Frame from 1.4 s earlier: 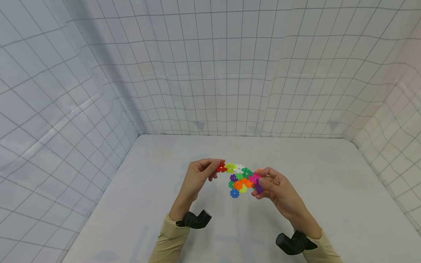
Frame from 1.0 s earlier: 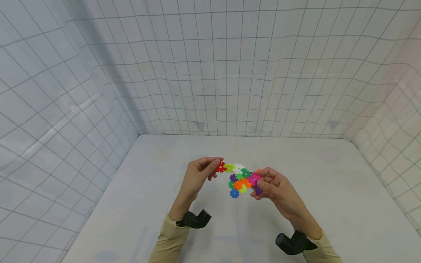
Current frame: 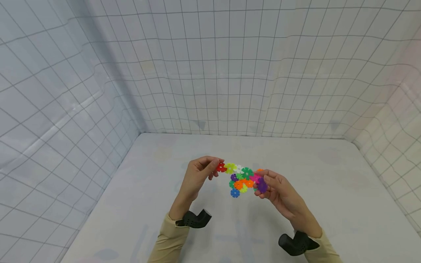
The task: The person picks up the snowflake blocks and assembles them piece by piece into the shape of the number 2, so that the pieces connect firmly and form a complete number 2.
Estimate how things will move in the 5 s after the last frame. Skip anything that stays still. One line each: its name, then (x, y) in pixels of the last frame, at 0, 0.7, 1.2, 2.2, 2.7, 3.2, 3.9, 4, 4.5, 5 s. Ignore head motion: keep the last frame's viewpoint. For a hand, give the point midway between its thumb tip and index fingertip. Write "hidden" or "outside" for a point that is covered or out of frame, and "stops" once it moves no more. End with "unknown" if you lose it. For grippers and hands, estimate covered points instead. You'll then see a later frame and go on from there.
multicolored snowflake block chain: (255, 178) (256, 176) (258, 169) (266, 163) (268, 163) (268, 164) (267, 167) (266, 168) stops
blue snowflake block: (235, 193) (235, 193) (235, 193) (237, 192) (236, 193) (250, 187) (259, 191) stops
left hand: (213, 162) (213, 161) (209, 154) (232, 193) (231, 193) (241, 188) (247, 191) stops

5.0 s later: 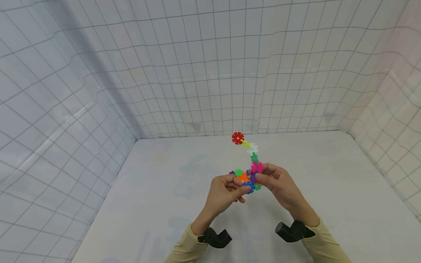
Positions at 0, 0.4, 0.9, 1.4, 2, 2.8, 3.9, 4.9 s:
multicolored snowflake block chain: (257, 168) (258, 168) (256, 168) (256, 170) (258, 169) (257, 170) (255, 170) (250, 161)
blue snowflake block: (249, 188) (249, 187) (250, 190) (249, 190) (249, 191) (250, 193) (249, 186) (249, 176)
left hand: (240, 190) (240, 190) (240, 192) (239, 193) (239, 194) (241, 195) (240, 187) (237, 179)
right hand: (249, 175) (249, 175) (251, 173) (252, 173) (254, 171) (251, 174) (246, 179) (243, 181)

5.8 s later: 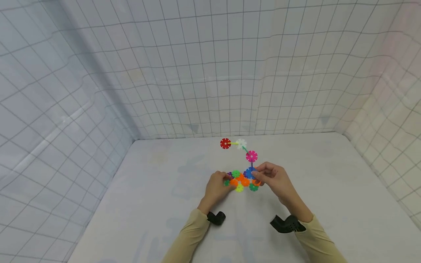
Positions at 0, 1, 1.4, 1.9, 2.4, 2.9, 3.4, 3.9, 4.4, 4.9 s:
blue snowflake block: (250, 173) (252, 172) (251, 174) (249, 174) (249, 176) (248, 173) (251, 171) (259, 166) stops
orange snowflake block: (234, 183) (236, 175) (242, 179) (242, 178) (242, 181) (242, 178) (244, 180) (256, 176) stops
left hand: (227, 183) (227, 177) (233, 183) (235, 184) (237, 185) (235, 181) (235, 185) (217, 176) (219, 181) (219, 183)
right hand: (247, 174) (249, 172) (248, 174) (246, 177) (247, 184) (243, 178) (246, 174) (253, 168) stops

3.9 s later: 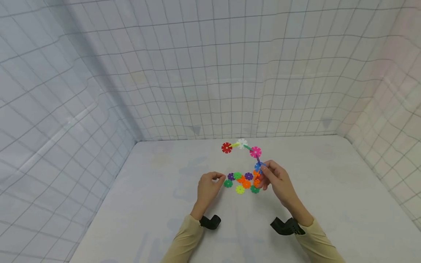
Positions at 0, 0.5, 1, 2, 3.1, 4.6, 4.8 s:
green snowflake block: (228, 183) (228, 183) (228, 182) (240, 182) (251, 191) (247, 187) (244, 186)
left hand: (218, 177) (220, 182) (221, 184) (231, 184) (241, 192) (237, 189) (237, 188)
right hand: (254, 170) (255, 169) (254, 170) (259, 170) (252, 173) (250, 178) (248, 179)

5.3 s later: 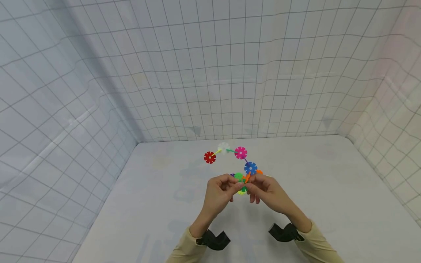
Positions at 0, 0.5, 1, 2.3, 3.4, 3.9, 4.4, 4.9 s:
multicolored snowflake block chain: (241, 153) (244, 148) (246, 145) (257, 140) (254, 142) stops
blue snowflake block: (251, 168) (253, 163) (256, 160) (265, 154) (262, 156) (260, 157) (261, 159) (261, 161)
orange snowflake block: (248, 177) (251, 172) (254, 168) (261, 163) (259, 164) (257, 165) (257, 167) (256, 169)
green snowflake block: (243, 184) (246, 178) (249, 176) (256, 168) (254, 171) (252, 173) stops
yellow snowflake block: (242, 193) (242, 193) (242, 193) (240, 193) (248, 183) stops
right hand: (241, 188) (243, 182) (245, 179) (252, 171) (250, 175) (248, 176) (248, 180) (247, 182)

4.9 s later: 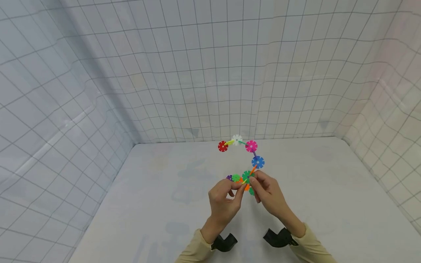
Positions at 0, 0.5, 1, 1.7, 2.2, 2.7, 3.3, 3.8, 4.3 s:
multicolored snowflake block chain: (251, 146) (253, 145) (263, 138) (261, 138) (262, 138) (264, 137) (264, 135) (259, 137) (256, 138)
blue snowflake block: (258, 162) (259, 160) (269, 154) (268, 154) (269, 154) (272, 153) (272, 152) (269, 153) (266, 155)
orange snowflake block: (253, 170) (254, 168) (265, 162) (263, 162) (265, 162) (267, 162) (270, 162) (267, 163) (263, 164)
green snowflake block: (247, 176) (249, 174) (259, 167) (257, 168) (259, 168) (260, 168) (262, 169) (260, 170) (257, 172)
yellow snowflake block: (244, 182) (245, 182) (254, 175) (254, 176) (254, 177) (257, 177) (260, 179) (258, 180) (254, 182)
light green snowflake block: (236, 178) (236, 178) (236, 178) (236, 178) (233, 178) (230, 183) (245, 190) stops
left hand: (237, 185) (239, 185) (224, 174) (228, 178) (223, 180) (222, 182) (235, 191) (239, 194) (238, 193)
right hand: (244, 183) (245, 181) (254, 174) (254, 175) (255, 175) (257, 175) (260, 175) (256, 176) (254, 178)

